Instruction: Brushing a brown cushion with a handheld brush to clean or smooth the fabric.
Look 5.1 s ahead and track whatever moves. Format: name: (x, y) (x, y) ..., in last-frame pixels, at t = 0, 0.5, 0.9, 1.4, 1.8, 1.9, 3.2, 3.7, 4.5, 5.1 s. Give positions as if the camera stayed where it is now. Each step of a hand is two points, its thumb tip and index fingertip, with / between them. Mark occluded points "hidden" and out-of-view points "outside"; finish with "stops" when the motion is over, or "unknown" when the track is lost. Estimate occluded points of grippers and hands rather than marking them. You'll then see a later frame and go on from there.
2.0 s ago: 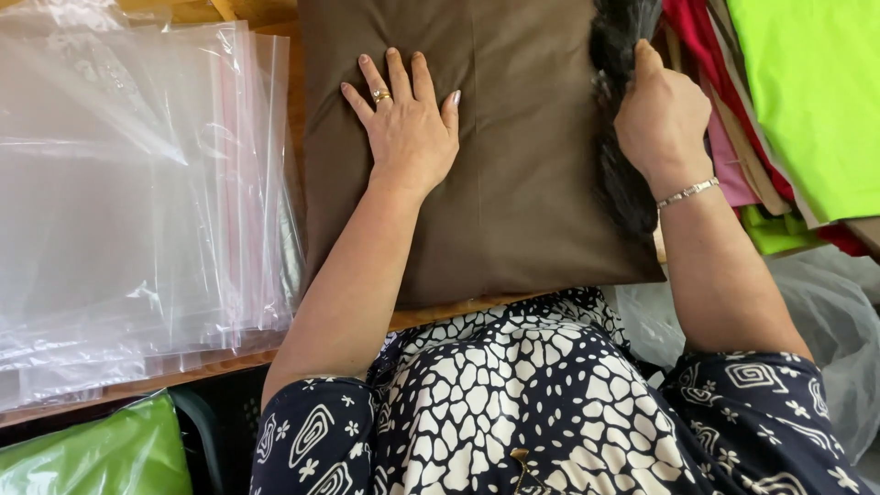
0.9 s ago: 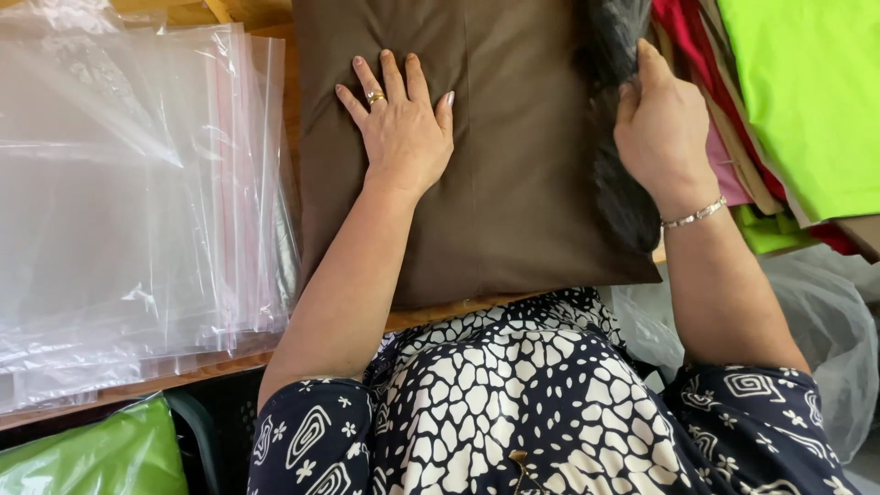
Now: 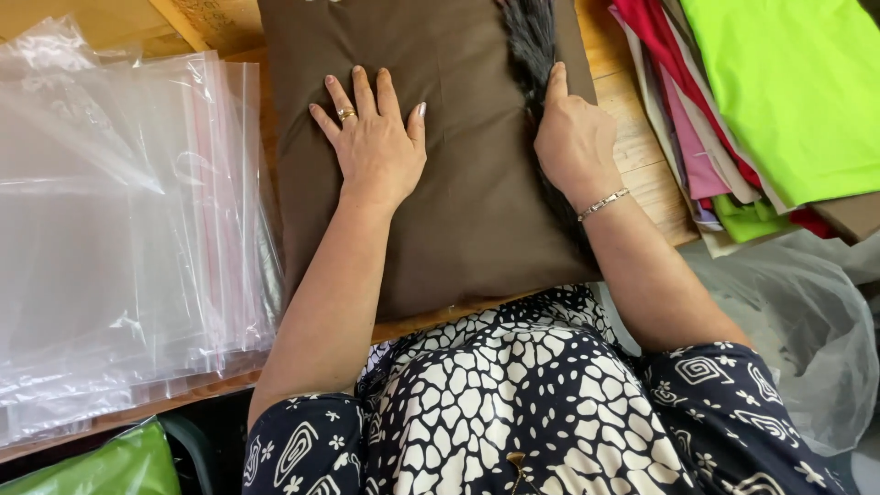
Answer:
black feather duster with red tip: (547, 103) (503, 134) (488, 156) (505, 140) (502, 138) (502, 137) (491, 149) (585, 132) (578, 138) (579, 137)
right hand: (568, 126)/(564, 67) (500, 129)/(494, 69) (510, 173)/(484, 125) (517, 147)/(510, 99) (514, 148)/(509, 100) (515, 144)/(510, 98) (499, 156)/(491, 104) (603, 129)/(600, 105) (596, 140)/(600, 117) (597, 140)/(599, 111)

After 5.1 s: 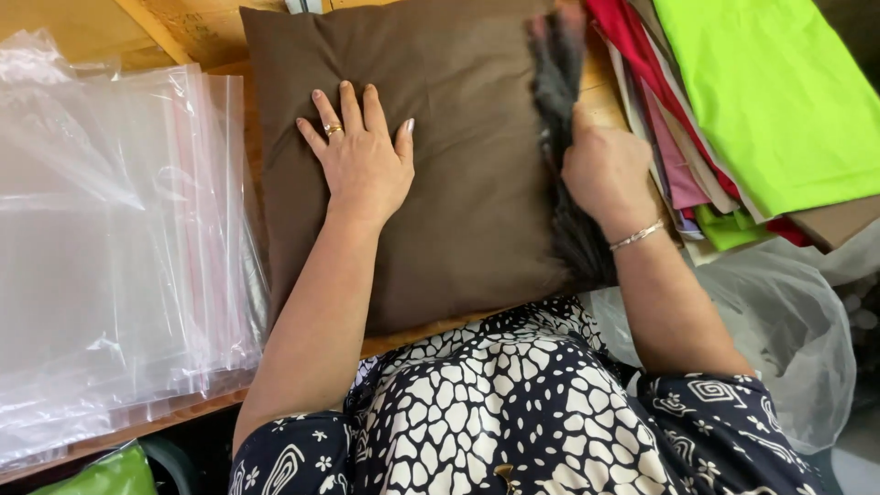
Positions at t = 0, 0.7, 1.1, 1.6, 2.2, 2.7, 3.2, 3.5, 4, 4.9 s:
brown cushion: (424, 165) (424, 165) (432, 159) (461, 201) (447, 188) (434, 193) (432, 194) (441, 198) (438, 190) (438, 190)
black feather duster with red tip: (564, 148) (568, 153) (571, 156) (599, 160) (468, 173) (553, 147) (568, 142) (579, 164) (476, 162) (530, 135)
left hand: (405, 122)/(367, 89) (405, 121)/(365, 88) (418, 130)/(384, 102) (425, 179)/(388, 161) (408, 125)/(370, 83) (420, 123)/(378, 86) (443, 125)/(363, 84) (403, 137)/(404, 142) (450, 153)/(418, 109) (461, 147)/(430, 96)
right hand: (582, 151)/(582, 123) (581, 152)/(587, 144) (575, 142)/(597, 159) (603, 151)/(628, 159) (486, 167)/(460, 120) (558, 112)/(556, 57) (582, 116)/(592, 112) (583, 155)/(602, 148) (498, 159)/(476, 112) (530, 109)/(534, 62)

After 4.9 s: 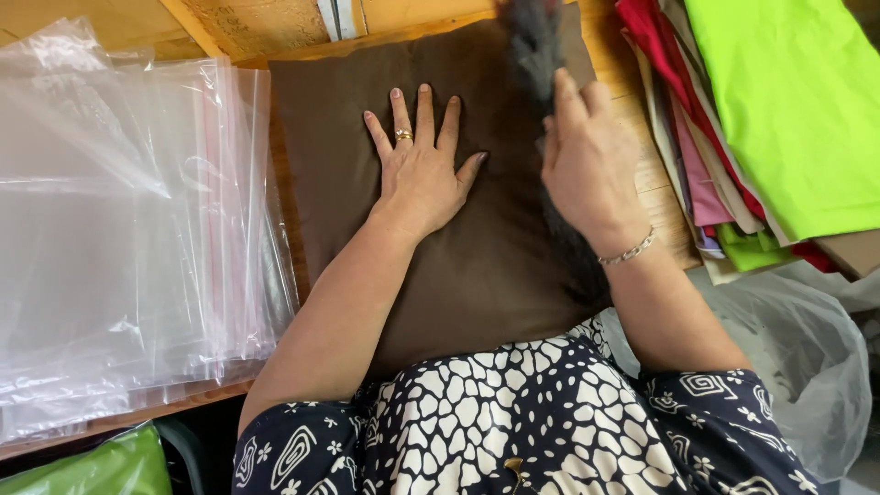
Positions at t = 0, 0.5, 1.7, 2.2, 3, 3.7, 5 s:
black feather duster with red tip: (553, 144) (510, 158) (485, 173) (510, 168) (580, 145) (519, 158) (530, 160)
left hand: (482, 153)/(454, 99) (480, 155)/(451, 101) (470, 156)/(460, 104) (480, 158)/(450, 103) (493, 158)/(452, 90) (497, 169)/(452, 104) (493, 170)/(454, 108)
right hand: (555, 118)/(562, 71) (519, 147)/(515, 108) (497, 189)/(483, 142) (511, 171)/(508, 121) (589, 133)/(598, 94) (523, 163)/(520, 112) (533, 155)/(539, 119)

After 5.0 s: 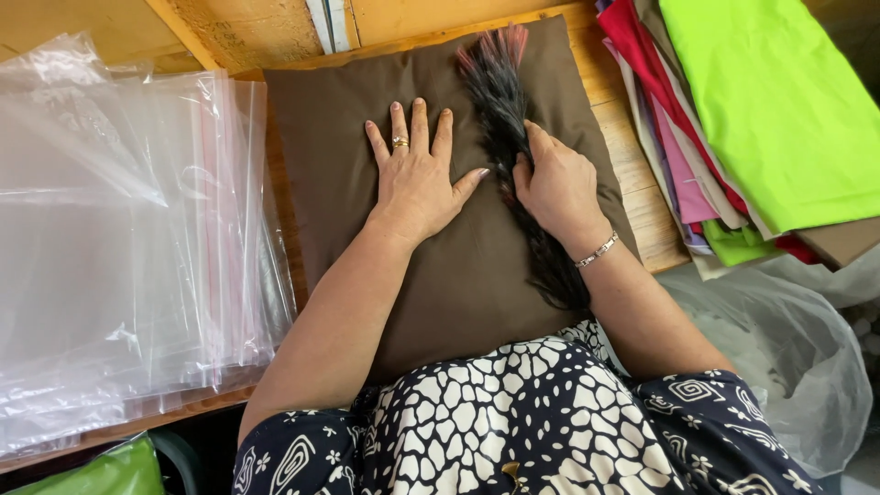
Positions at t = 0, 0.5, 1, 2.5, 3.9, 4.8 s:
black feather duster with red tip: (520, 165) (492, 174) (590, 153) (573, 156) (599, 154) (594, 70)
left hand: (484, 174)/(445, 115) (479, 177)/(444, 116) (487, 169)/(449, 111) (486, 168)/(449, 111) (488, 170)/(450, 112) (539, 232)/(543, 183)
right hand: (523, 160)/(528, 125) (500, 186)/(495, 140) (605, 142)/(599, 111) (581, 144)/(581, 107) (620, 139)/(610, 105) (577, 60)/(562, 58)

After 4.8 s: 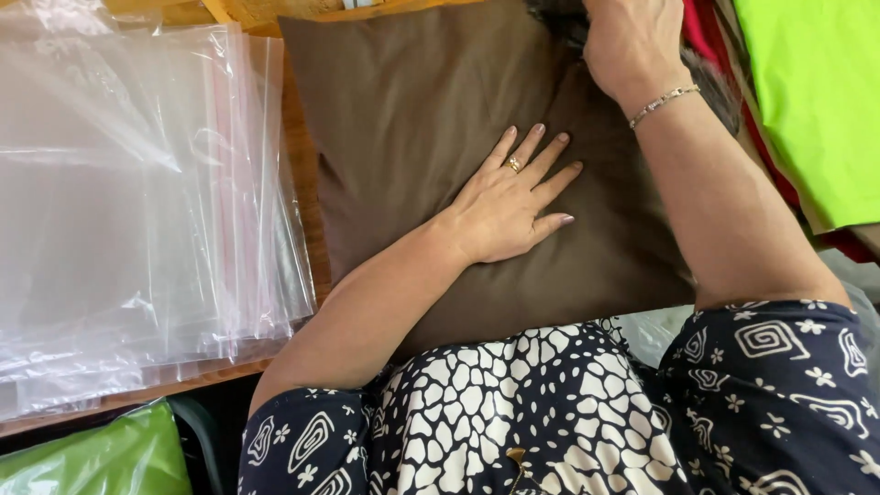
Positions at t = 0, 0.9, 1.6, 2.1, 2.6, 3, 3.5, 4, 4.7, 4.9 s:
brown cushion: (492, 168) (501, 175) (518, 162) (535, 148) (519, 138) (489, 155) (483, 178) stops
black feather duster with red tip: (646, 41) (649, 84) (682, 92) (713, 99) (667, 81) (549, 126) (566, 80) (465, 136) (618, 119) (490, 170)
left hand: (570, 218)/(578, 165) (448, 84)/(349, 42) unknown
right hand: (628, 29)/(612, 26) (609, 67)/(644, 68) unknown

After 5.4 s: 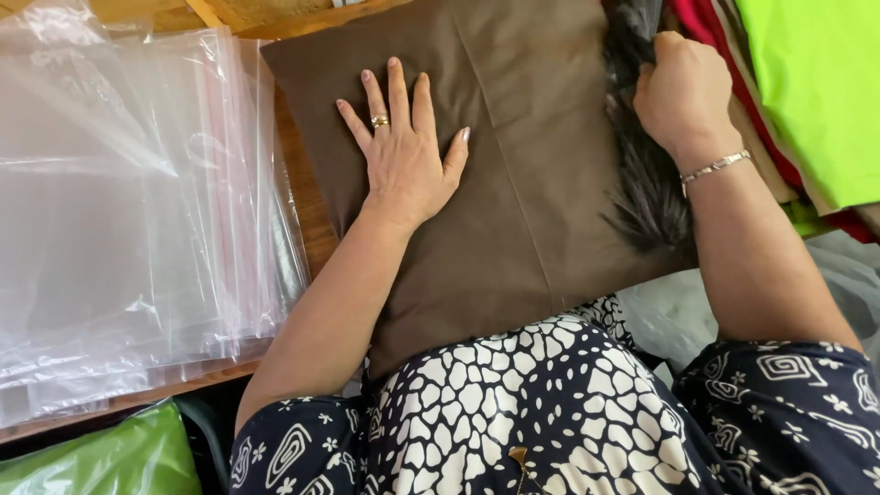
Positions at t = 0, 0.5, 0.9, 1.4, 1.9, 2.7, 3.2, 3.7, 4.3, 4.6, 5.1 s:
brown cushion: (481, 172) (479, 168) (488, 131) (446, 151) (451, 162) (487, 158) (486, 157) (489, 177) (481, 173) stops
black feather duster with red tip: (637, 117) (623, 119) (633, 140) (646, 130) (631, 175) (611, 85) (519, 56) (627, 63) (614, 39) (580, 68) (516, 65)
left hand: (465, 130)/(420, 75) (477, 245)/(431, 125) (416, 131)/(431, 127) (519, 185)/(448, 114) (468, 211)/(500, 156) (527, 224)/(484, 141) (512, 173)/(461, 104) (500, 220)/(452, 144) (467, 110)/(429, 59) (446, 79)/(394, 21) (447, 130)/(358, 42)
right hand: (652, 70)/(661, 67) (604, 94)/(636, 79) (626, 125)/(650, 105) (622, 97)/(654, 76) (633, 187)/(650, 165) (602, 68)/(604, 17) (538, 57)/(515, 43) (623, 9)/(645, 10) (632, 46)/(620, 29) (567, 43)/(529, 12) (472, 48)/(442, 30)

